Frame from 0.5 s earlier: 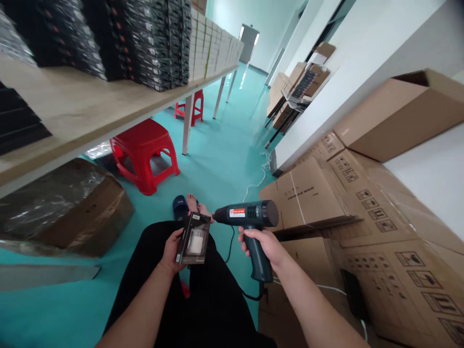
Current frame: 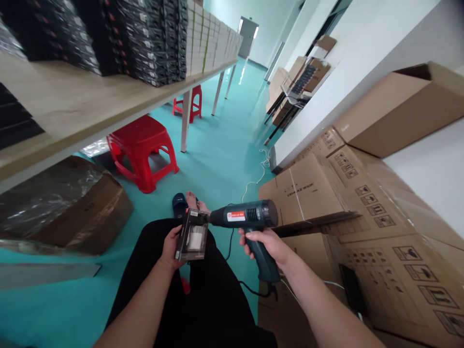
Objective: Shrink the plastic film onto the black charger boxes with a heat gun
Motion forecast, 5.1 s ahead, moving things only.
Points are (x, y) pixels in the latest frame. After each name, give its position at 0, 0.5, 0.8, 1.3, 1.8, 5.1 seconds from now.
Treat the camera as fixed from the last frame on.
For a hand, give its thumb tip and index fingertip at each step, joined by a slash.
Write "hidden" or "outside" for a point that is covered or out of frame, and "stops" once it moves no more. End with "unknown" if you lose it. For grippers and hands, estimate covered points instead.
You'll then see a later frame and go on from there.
dark teal heat gun: (249, 218) (248, 232) (258, 241) (255, 254) (261, 252) hidden
right hand: (248, 236)/(242, 235) (248, 254)/(241, 251) (259, 261)/(251, 258) (246, 274)/(238, 269) (258, 270)/(249, 266) unknown

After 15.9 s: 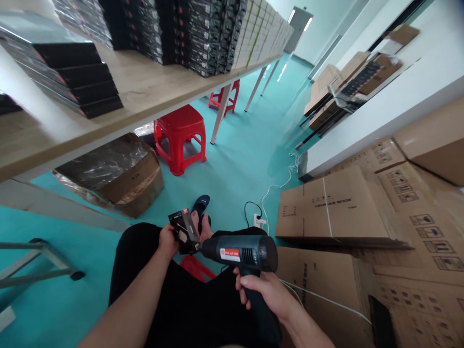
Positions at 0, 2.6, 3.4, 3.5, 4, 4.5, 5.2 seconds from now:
dark teal heat gun: (245, 255) (231, 247) (241, 238) (240, 235) (247, 231) (243, 228) (235, 243)
right hand: (241, 279)/(233, 274) (232, 267)/(225, 263) (238, 254)/(232, 252) (236, 251)/(231, 248) (245, 246)/(239, 243) (238, 243)/(233, 241) (233, 261)/(227, 257)

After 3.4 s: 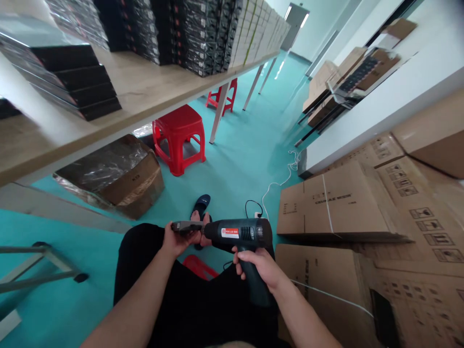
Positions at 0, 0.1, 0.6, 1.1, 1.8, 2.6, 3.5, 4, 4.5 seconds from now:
dark teal heat gun: (243, 236) (242, 233) (249, 229) (244, 226) (238, 242) (255, 245) (241, 244) (254, 228) (250, 252)
left hand: (177, 222)/(187, 221) (177, 222)/(187, 222) (177, 223)/(185, 222) (177, 224)/(183, 223) (180, 227)/(185, 219) (176, 223)/(180, 214) (192, 232)/(192, 221) unknown
right hand: (240, 252)/(235, 250) (239, 249)/(234, 247) (247, 243)/(241, 242) (241, 241)/(236, 239) (236, 259)/(229, 255) (256, 263)/(247, 260) (244, 261)/(237, 257) (251, 245)/(245, 243) (258, 273)/(247, 270)

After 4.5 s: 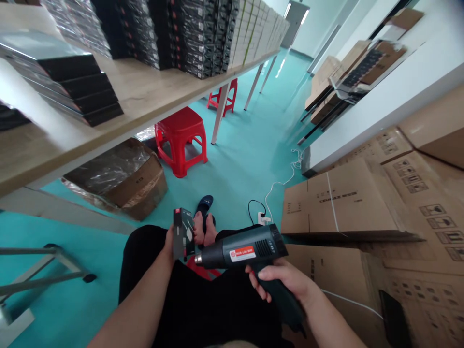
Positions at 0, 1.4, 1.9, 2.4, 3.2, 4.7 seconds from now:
dark teal heat gun: (252, 251) (234, 244) (252, 245) (254, 234) (246, 226) (230, 244)
right hand: (260, 273)/(248, 269) (235, 262)/(229, 259) (252, 264)/(244, 259) (253, 249)/(244, 247) (242, 240)/(236, 239) (240, 270)/(234, 266)

